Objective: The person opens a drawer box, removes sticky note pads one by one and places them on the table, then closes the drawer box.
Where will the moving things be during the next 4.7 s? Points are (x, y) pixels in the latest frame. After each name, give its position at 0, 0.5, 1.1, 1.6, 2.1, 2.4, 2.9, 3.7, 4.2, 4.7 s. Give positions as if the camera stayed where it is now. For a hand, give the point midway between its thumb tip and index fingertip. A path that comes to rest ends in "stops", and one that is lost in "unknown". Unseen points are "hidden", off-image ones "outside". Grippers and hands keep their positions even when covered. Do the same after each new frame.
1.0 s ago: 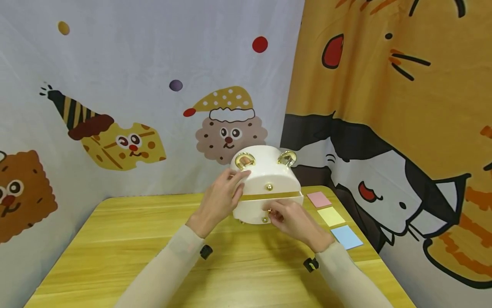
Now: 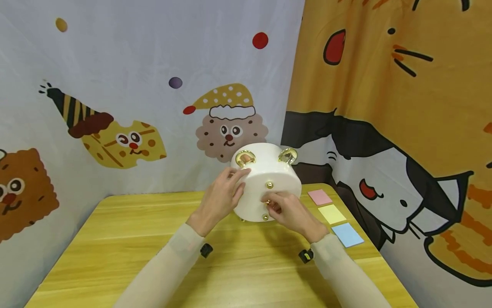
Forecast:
right hand: (266, 206) (266, 207) (267, 216) (267, 220) (265, 221) (265, 221) (265, 222) (267, 227) (268, 230) (269, 233)

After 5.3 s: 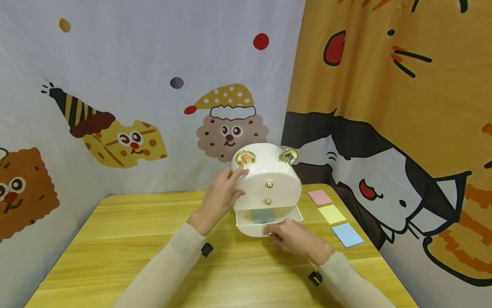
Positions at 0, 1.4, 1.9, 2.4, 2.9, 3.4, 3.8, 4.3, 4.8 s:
white curved drawer with gold knob: (268, 222) (269, 229) (271, 231) (271, 233) (272, 235) stops
right hand: (271, 238) (273, 249) (275, 253) (275, 257) (277, 261) (276, 265) (275, 266) (279, 263) (276, 256)

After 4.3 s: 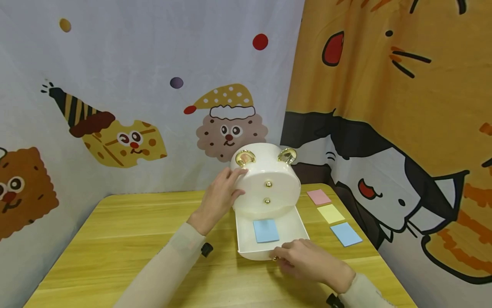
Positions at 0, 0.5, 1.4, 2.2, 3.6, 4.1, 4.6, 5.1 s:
right hand: (278, 263) (276, 255) (270, 242) (265, 237) stops

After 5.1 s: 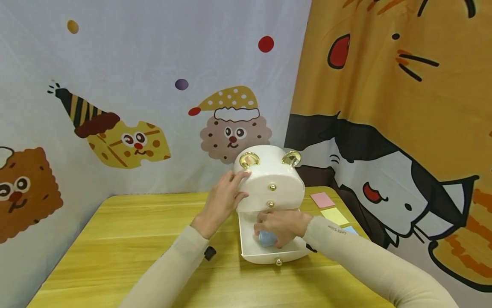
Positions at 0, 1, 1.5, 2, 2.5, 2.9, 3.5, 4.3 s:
blue sticky note pad: (268, 237) (269, 234) (270, 232) (272, 230) (277, 229) (280, 229) (288, 228) (301, 228)
right hand: (268, 243) (268, 239) (268, 236) (269, 235) (273, 234) (276, 234) (284, 233) (297, 230)

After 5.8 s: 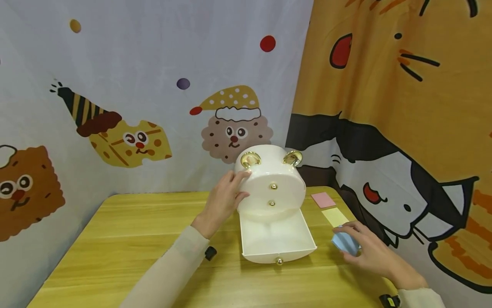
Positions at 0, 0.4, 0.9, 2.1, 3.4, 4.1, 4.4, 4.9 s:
blue sticky note pad: (346, 243) (358, 248) (367, 255) (366, 260) (373, 265) stops
right hand: (339, 244) (351, 250) (362, 257) (361, 259) (342, 239) (327, 237) (320, 236) (310, 240)

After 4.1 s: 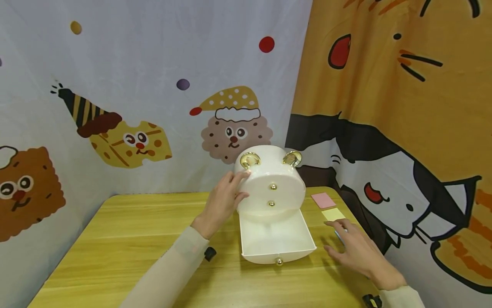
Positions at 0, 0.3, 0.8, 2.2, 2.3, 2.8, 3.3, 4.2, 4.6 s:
right hand: (327, 237) (320, 236) (310, 240) (287, 267) (286, 267) (282, 267) (280, 268) (280, 262) (279, 258)

